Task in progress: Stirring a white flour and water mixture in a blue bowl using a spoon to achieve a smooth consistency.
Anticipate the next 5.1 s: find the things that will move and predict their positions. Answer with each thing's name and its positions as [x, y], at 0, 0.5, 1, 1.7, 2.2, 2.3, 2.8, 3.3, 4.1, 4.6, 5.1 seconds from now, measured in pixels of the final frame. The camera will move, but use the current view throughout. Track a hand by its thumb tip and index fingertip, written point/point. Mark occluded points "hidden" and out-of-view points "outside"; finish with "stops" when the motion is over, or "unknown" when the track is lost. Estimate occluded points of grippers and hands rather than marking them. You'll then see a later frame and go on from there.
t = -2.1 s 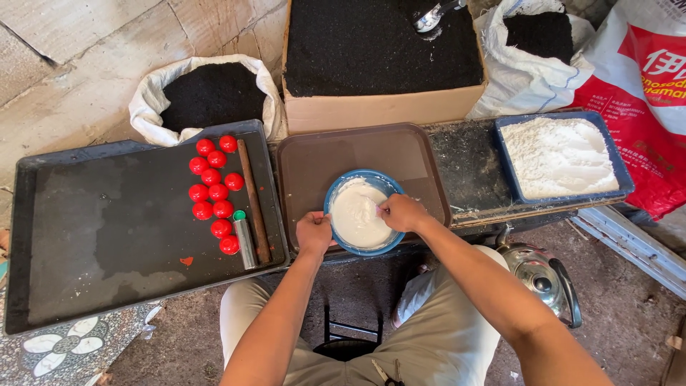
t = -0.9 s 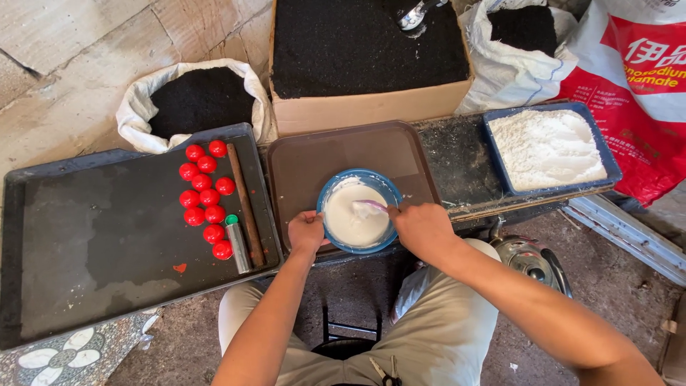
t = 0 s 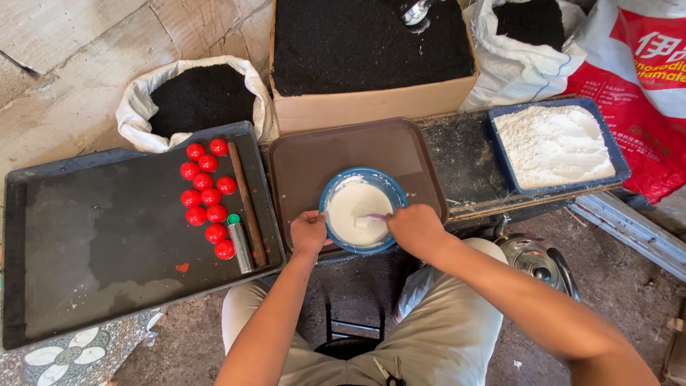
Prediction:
pale purple plastic spoon: [374, 218] [357, 222] [377, 208] [367, 207] [376, 200] [387, 206] [388, 216] [374, 217] [378, 216] [389, 198] [385, 205]
right hand: [400, 223]/[400, 225] [377, 231]/[378, 234] [404, 214]/[405, 220] [384, 215]/[381, 215] [394, 209]/[397, 212] [405, 208]/[409, 213] [395, 220]/[399, 225] [374, 221]/[376, 223] [382, 222]/[383, 224] [416, 214]/[418, 220] [397, 213]/[400, 217]

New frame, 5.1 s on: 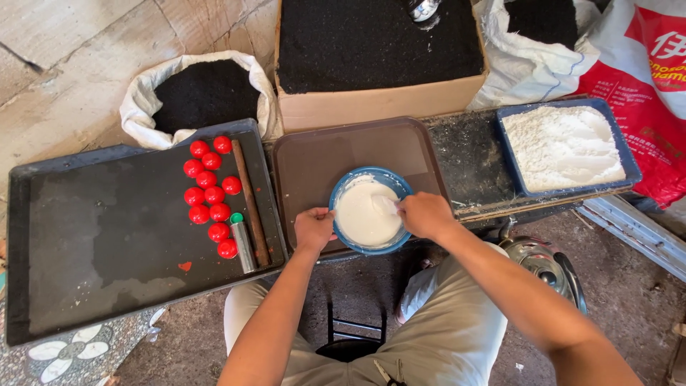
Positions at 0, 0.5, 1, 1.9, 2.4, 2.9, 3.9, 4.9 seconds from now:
pale purple plastic spoon: [390, 205] [381, 209] [368, 216] [387, 204] [370, 212] [375, 221] [400, 221] [363, 210]
right hand: [401, 213]/[404, 217] [386, 214]/[386, 212] [379, 225]/[379, 225] [391, 208]/[391, 212] [373, 217]/[371, 215] [401, 230]/[403, 233] [410, 222]/[414, 229] [368, 215]/[370, 216]

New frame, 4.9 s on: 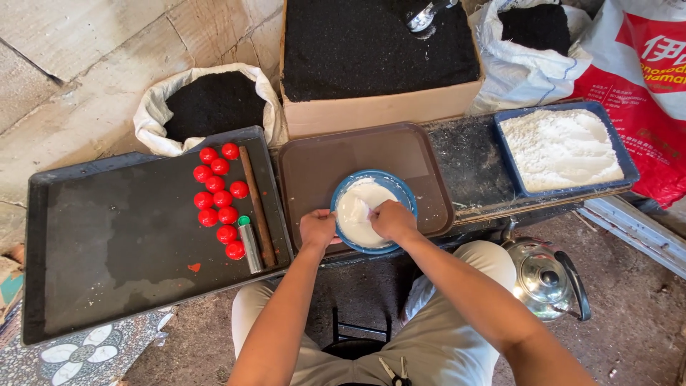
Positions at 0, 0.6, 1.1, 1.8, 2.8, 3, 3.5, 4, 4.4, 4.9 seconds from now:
pale purple plastic spoon: [366, 212] [394, 187] [388, 203] [380, 230] [404, 219] [400, 227] [381, 230] [363, 215] [389, 194] [391, 192]
left hand: [338, 216]/[336, 217] [337, 217]/[334, 218] [338, 218]/[335, 218] [335, 217]/[334, 217] [338, 216]/[338, 218] [338, 218]/[338, 219] [338, 225]/[338, 227] [346, 237]/[343, 241] [333, 224]/[331, 225] [331, 212]/[330, 205]
right hand: [370, 217]/[372, 218] [419, 196]/[421, 202] [395, 207]/[393, 210] [397, 230]/[400, 233] [415, 219]/[421, 225] [411, 225]/[415, 235] [384, 236]/[386, 242] [362, 215]/[369, 218] [409, 206]/[412, 209] [401, 195]/[404, 201]

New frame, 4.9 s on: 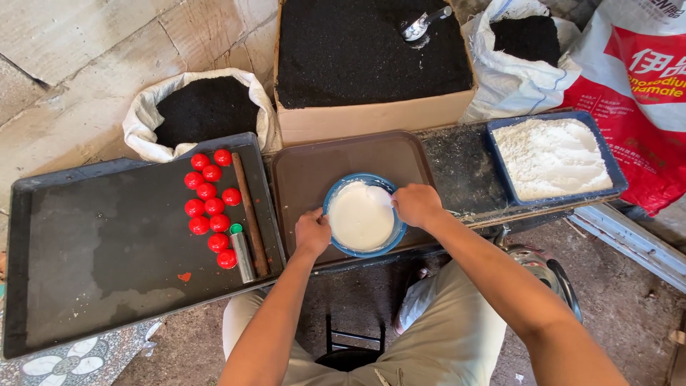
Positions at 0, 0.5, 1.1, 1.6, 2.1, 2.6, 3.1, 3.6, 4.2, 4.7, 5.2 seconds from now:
pale purple plastic spoon: [387, 199] [379, 202] [387, 202] [368, 205] [372, 220] [382, 193] [395, 206] [401, 229] [374, 234] [376, 207] [394, 197]
left hand: [326, 219]/[325, 212] [330, 218]/[329, 212] [331, 221]/[328, 213] [333, 218]/[330, 211] [338, 219]/[335, 211] [334, 218]/[331, 211] [337, 221]/[337, 216] stops
right hand: [397, 202]/[400, 208] [400, 220]/[397, 216] [397, 208]/[399, 210] [380, 211]/[376, 208] [402, 227]/[396, 226] [405, 201]/[398, 196] [412, 213]/[415, 216] [408, 230]/[414, 237] [372, 237]/[380, 241] [385, 212]/[386, 215] [416, 209]/[419, 215]

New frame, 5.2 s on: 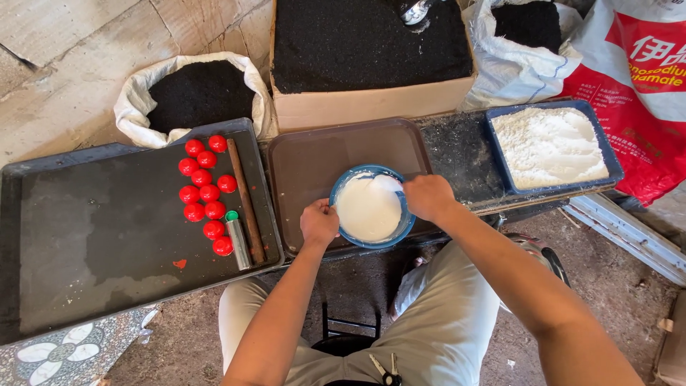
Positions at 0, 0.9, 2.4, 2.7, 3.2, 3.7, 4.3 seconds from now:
pale purple plastic spoon: [391, 184] [376, 214] [379, 218] [369, 209] [385, 196] [393, 192] [396, 184]
right hand: [413, 196]/[416, 202] [390, 215]/[389, 223] [385, 225]/[384, 228] [376, 215]/[374, 218] [414, 212]/[412, 215] [418, 209]/[417, 206] [421, 199]/[420, 195]

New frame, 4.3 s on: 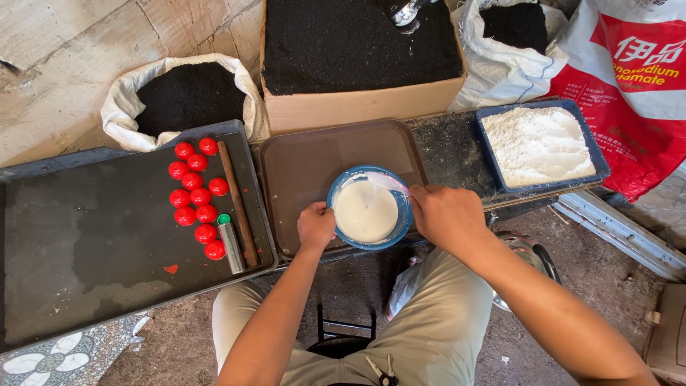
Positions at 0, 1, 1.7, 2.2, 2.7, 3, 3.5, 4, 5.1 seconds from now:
pale purple plastic spoon: [389, 183] [395, 200] [387, 224] [363, 211] [384, 195] [390, 189] [384, 201] [372, 218] [390, 220]
right hand: [414, 199]/[413, 194] [410, 201]/[415, 204] [396, 228]/[396, 236] [371, 219]/[369, 223] [399, 201]/[401, 205] [406, 197]/[407, 197] [392, 206]/[391, 210] [393, 221]/[394, 223] [400, 222]/[402, 230]

